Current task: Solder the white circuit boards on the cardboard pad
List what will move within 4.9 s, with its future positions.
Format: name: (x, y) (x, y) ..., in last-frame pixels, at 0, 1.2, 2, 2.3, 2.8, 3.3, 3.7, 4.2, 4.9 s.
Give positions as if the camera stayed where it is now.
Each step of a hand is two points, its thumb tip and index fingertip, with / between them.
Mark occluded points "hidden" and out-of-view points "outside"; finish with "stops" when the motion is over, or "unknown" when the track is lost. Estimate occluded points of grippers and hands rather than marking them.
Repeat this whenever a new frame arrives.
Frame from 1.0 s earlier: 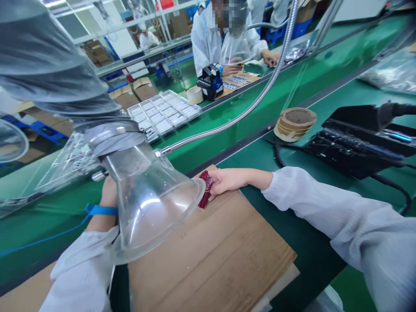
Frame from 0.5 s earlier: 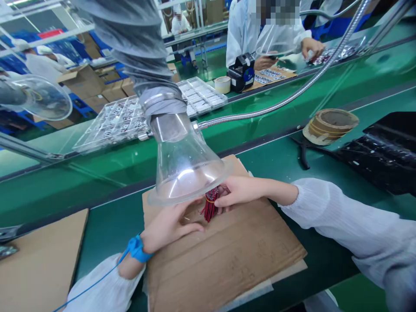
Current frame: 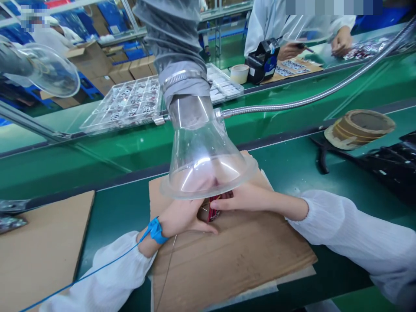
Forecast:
bundle of red and black wires: (215, 200) (216, 199) (215, 200) (215, 197) (213, 202) (209, 200) (207, 201) (205, 200) (211, 203)
left hand: (218, 237)/(213, 178) (212, 196)/(211, 202) (210, 192)/(200, 206) (210, 195)/(202, 210) (215, 200)/(212, 204) (218, 206)/(220, 195) (212, 198)/(210, 211) (218, 209)/(217, 208) (214, 211)/(211, 215)
right hand: (209, 208)/(209, 201) (220, 239)/(203, 172) (216, 231)/(202, 180) (213, 220)/(206, 189) (212, 227)/(203, 191) (210, 217)/(203, 193) (211, 226)/(201, 194) (211, 226)/(204, 198) (215, 209)/(213, 198)

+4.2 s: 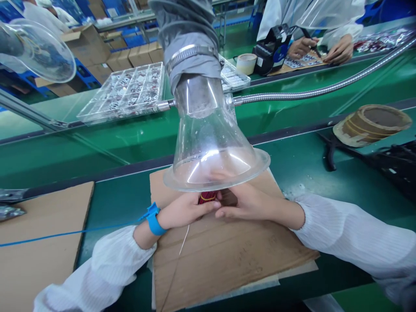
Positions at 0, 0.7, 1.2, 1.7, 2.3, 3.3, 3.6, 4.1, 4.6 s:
left hand: (222, 203)/(220, 203) (217, 205)/(213, 209) (220, 201)/(220, 197) (217, 195)/(208, 210) (217, 195)/(210, 211) (214, 192)/(212, 204) (216, 192)/(209, 206) (216, 194)/(210, 205) (216, 192)/(214, 205)
right hand: (215, 220)/(207, 192) (218, 203)/(217, 192) (218, 189)/(220, 193) (217, 190)/(216, 193) (218, 196)/(215, 193) (215, 198)/(220, 196) (213, 195)/(217, 195) (213, 196)/(217, 192) (214, 197)/(214, 193)

